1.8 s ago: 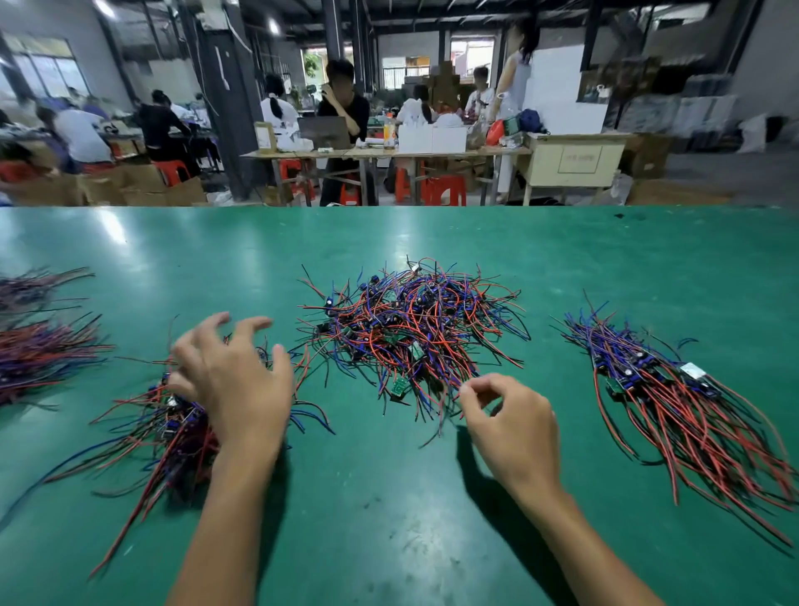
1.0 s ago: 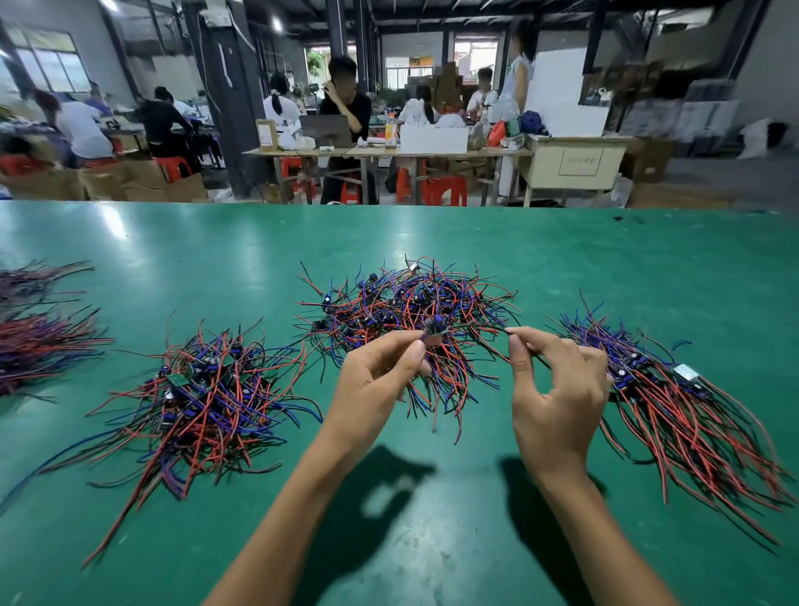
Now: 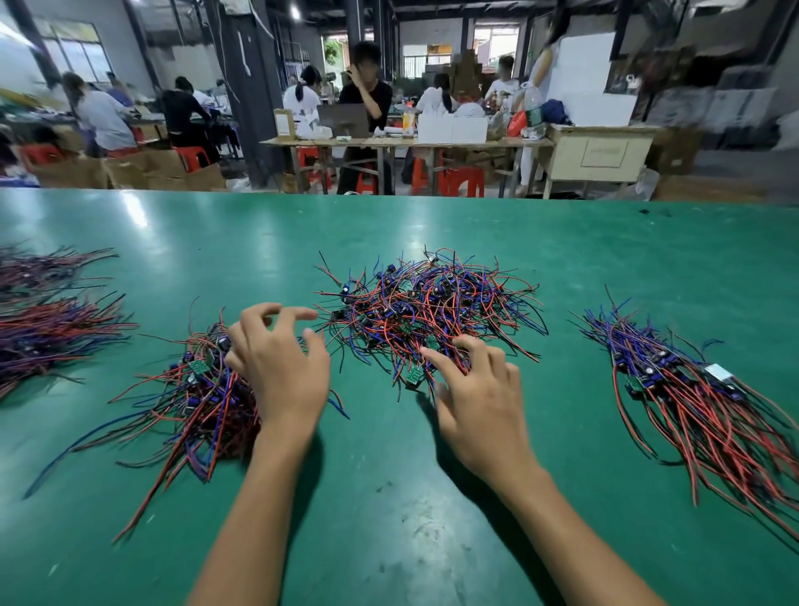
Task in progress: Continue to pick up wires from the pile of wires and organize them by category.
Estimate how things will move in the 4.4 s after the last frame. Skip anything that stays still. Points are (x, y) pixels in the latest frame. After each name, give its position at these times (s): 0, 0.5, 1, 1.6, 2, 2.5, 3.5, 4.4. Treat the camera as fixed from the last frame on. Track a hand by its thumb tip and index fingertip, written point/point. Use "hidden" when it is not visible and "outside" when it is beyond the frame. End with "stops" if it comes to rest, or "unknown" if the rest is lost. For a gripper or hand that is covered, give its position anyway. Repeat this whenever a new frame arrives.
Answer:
small circuit board with red and blue wires: (413, 377) (423, 381) (437, 351) (246, 349) hidden hidden hidden hidden
small circuit board with red and blue wires: hidden hidden hidden hidden (486, 399) (451, 396) (446, 370) hidden
left hand: (305, 333)/(311, 316) (430, 391)/(434, 368) (440, 362)/(450, 342) (246, 372)/(235, 344) (345, 338)/(366, 329) (431, 357)/(445, 371) (432, 386)/(444, 375) (324, 326)/(331, 311)
right hand: (441, 391)/(429, 354) (431, 392)/(429, 371) (457, 366)/(483, 341) (433, 402)/(447, 378) (491, 402)/(481, 392) (451, 407)/(457, 408) (476, 353)/(456, 354) (400, 354)/(403, 354)

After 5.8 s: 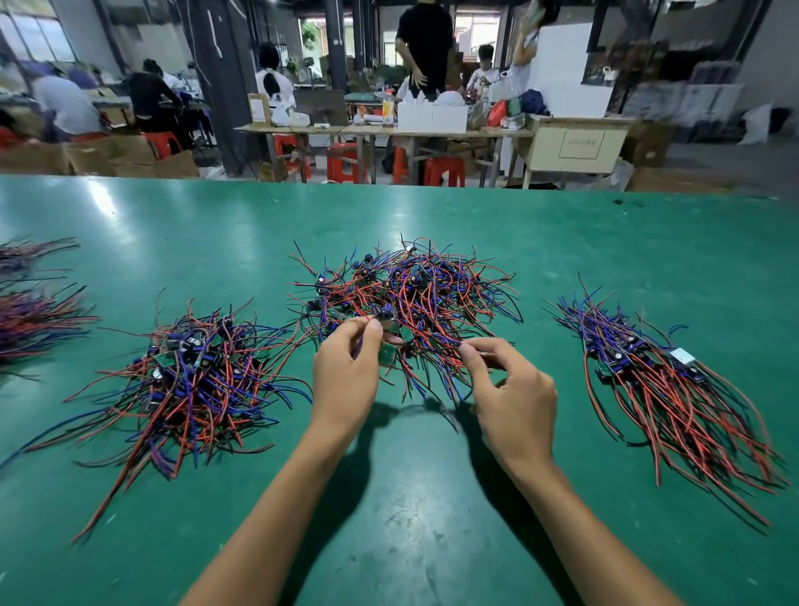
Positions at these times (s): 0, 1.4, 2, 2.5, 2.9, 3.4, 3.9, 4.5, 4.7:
small circuit board with red and blue wires: (388, 327) (400, 298) hidden hidden hidden hidden hidden hidden hidden
small circuit board with red and blue wires: hidden hidden hidden hidden hidden (496, 345) (502, 331) (327, 295) (178, 334)
left hand: (374, 319)/(393, 330) (388, 329)/(386, 305) (251, 333)/(264, 307) (323, 364)/(321, 352) (352, 370)/(366, 357) (359, 365)/(356, 366) (394, 350)/(408, 341) (323, 285)/(322, 280) (197, 316)/(176, 305)
right hand: (467, 344)/(469, 345) (498, 331)/(442, 330) (330, 337)/(326, 312) (396, 329)/(399, 324) (423, 340)/(425, 340) (500, 326)/(492, 341) (506, 315)/(490, 312) (434, 355)/(440, 342) (430, 368)/(430, 346)

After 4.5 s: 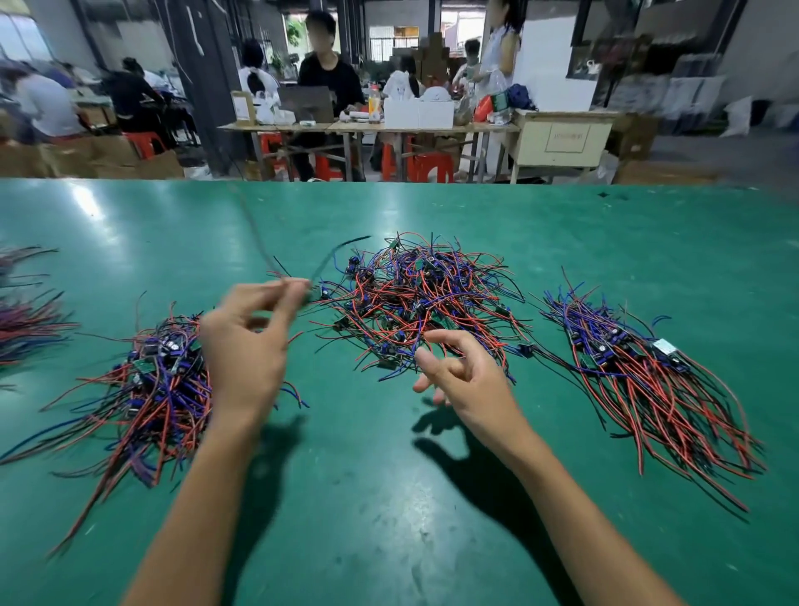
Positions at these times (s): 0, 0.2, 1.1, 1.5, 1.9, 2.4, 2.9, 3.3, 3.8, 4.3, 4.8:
small circuit board with red and blue wires: (306, 295) (155, 338) hidden hidden hidden hidden hidden hidden hidden hidden hidden
small circuit board with red and blue wires: hidden hidden (410, 352) (416, 368) (408, 387) (408, 379) (418, 400) (438, 433) (373, 328) (430, 334) (424, 405)
left hand: (302, 284)/(302, 280) (175, 320)/(153, 308) (403, 362)/(407, 353) (411, 385)/(416, 364) (414, 370)/(425, 376) (415, 358)/(424, 368) (424, 381)/(425, 397) (452, 415)/(447, 427) (368, 316)/(381, 326) (426, 344)/(420, 339) (433, 374)/(451, 376)
right hand: (417, 352)/(423, 339) (415, 366)/(415, 343) (453, 326)/(475, 320) (431, 344)/(422, 353) (420, 358)/(417, 359) (419, 348)/(417, 348) (429, 357)/(411, 359) (486, 350)/(481, 340) (387, 377)/(392, 351) (439, 324)/(428, 340) (433, 364)/(434, 379)

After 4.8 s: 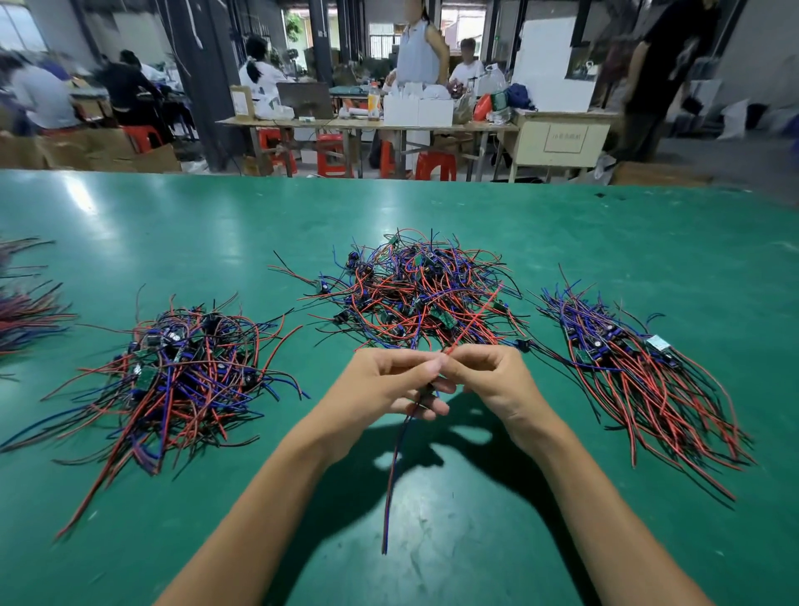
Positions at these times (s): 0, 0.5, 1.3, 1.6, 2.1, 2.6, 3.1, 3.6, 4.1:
small circuit board with red and blue wires: (424, 396) (404, 380) (417, 424) (414, 390) (443, 347) (454, 350) (456, 350) (486, 343) (593, 333)
left hand: (434, 366)/(451, 368) (413, 363)/(429, 373) (434, 406)/(445, 426) (428, 370)/(445, 387) (412, 367)/(428, 373) (414, 356)/(421, 388) (413, 354)/(425, 376) (392, 346)/(391, 365) (372, 332)/(378, 348)
right hand: (434, 356)/(434, 371) (424, 352)/(407, 350) (478, 340)/(459, 334) (484, 309)/(452, 318) (473, 321)/(462, 320) (483, 318)/(480, 324) (484, 318)/(487, 327) (514, 313)/(514, 327) (614, 309)/(612, 306)

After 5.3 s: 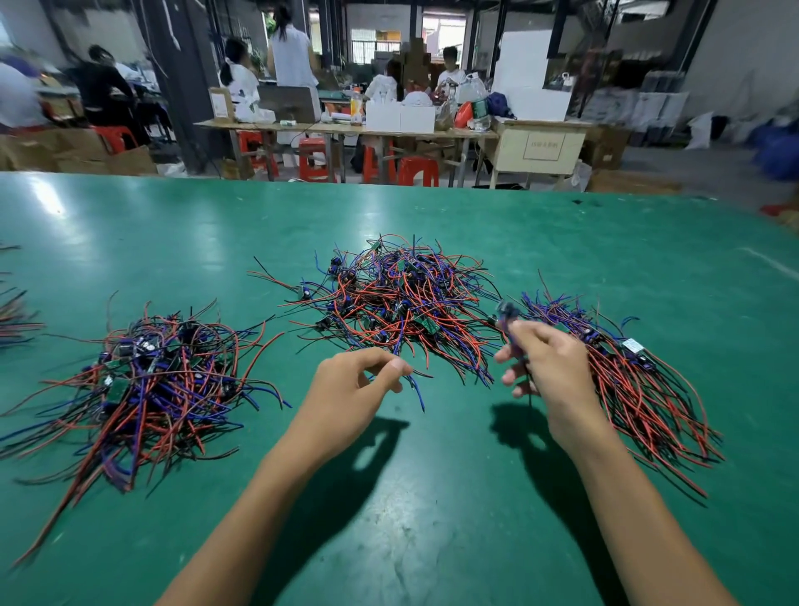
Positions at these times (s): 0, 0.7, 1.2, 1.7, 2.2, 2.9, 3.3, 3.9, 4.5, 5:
small circuit board with red and blue wires: (507, 314) (259, 280) hidden hidden hidden hidden hidden hidden hidden hidden
small circuit board with red and blue wires: hidden hidden (493, 349) (414, 359) (428, 365) (417, 403) (401, 411) (413, 433) (379, 360) (410, 354)
left hand: (402, 357)/(412, 371) (243, 265)/(253, 264) (254, 317)/(235, 306) (413, 346)/(432, 358) (425, 385)/(436, 381) (428, 375)/(439, 387) (414, 382)/(426, 402) (434, 414)/(434, 429) (388, 335)/(405, 346) (397, 341)/(410, 353)
right hand: (513, 322)/(498, 328) (480, 342)/(471, 330) (526, 337)/(525, 337) (462, 344)/(455, 332) (455, 335)/(445, 335) (428, 363)/(419, 361) (419, 362)/(390, 370) (480, 350)/(469, 350) (382, 398)/(385, 392) (436, 343)/(431, 358)

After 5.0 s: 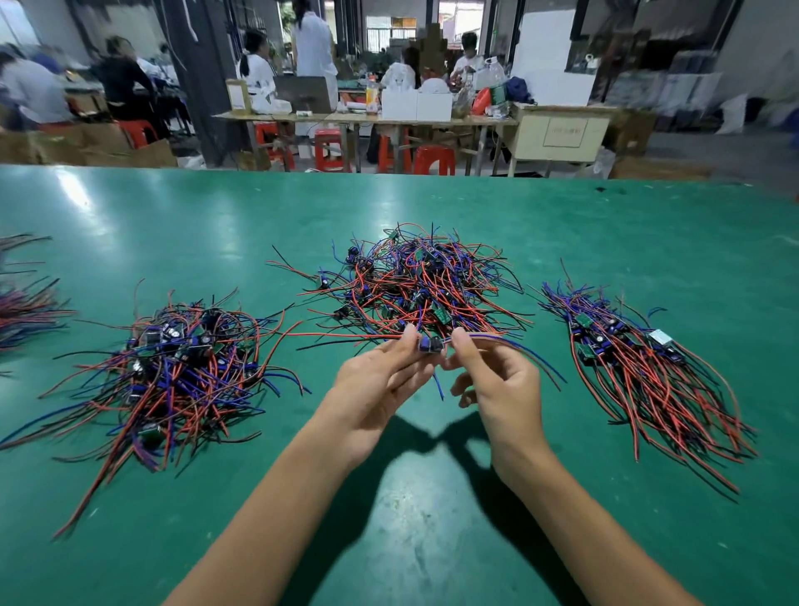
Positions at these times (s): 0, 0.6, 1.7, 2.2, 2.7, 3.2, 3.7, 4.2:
small circuit board with red and blue wires: (431, 342) (482, 338) (429, 386) (433, 405) (427, 399) (472, 361) (489, 336) (506, 346)
left hand: (417, 329)/(431, 341) (418, 325)/(426, 325) (442, 367)/(456, 378) (442, 391)/(448, 405) (442, 385)/(455, 402) (431, 378)/(439, 385) (415, 354)/(423, 380) (428, 362)/(429, 369)
right hand: (457, 331)/(452, 346) (490, 317)/(474, 312) (451, 345)/(437, 348) (459, 356)/(438, 358) (529, 320)/(510, 318) (507, 320)/(487, 322) (534, 309)/(522, 314) (553, 308)/(537, 302)

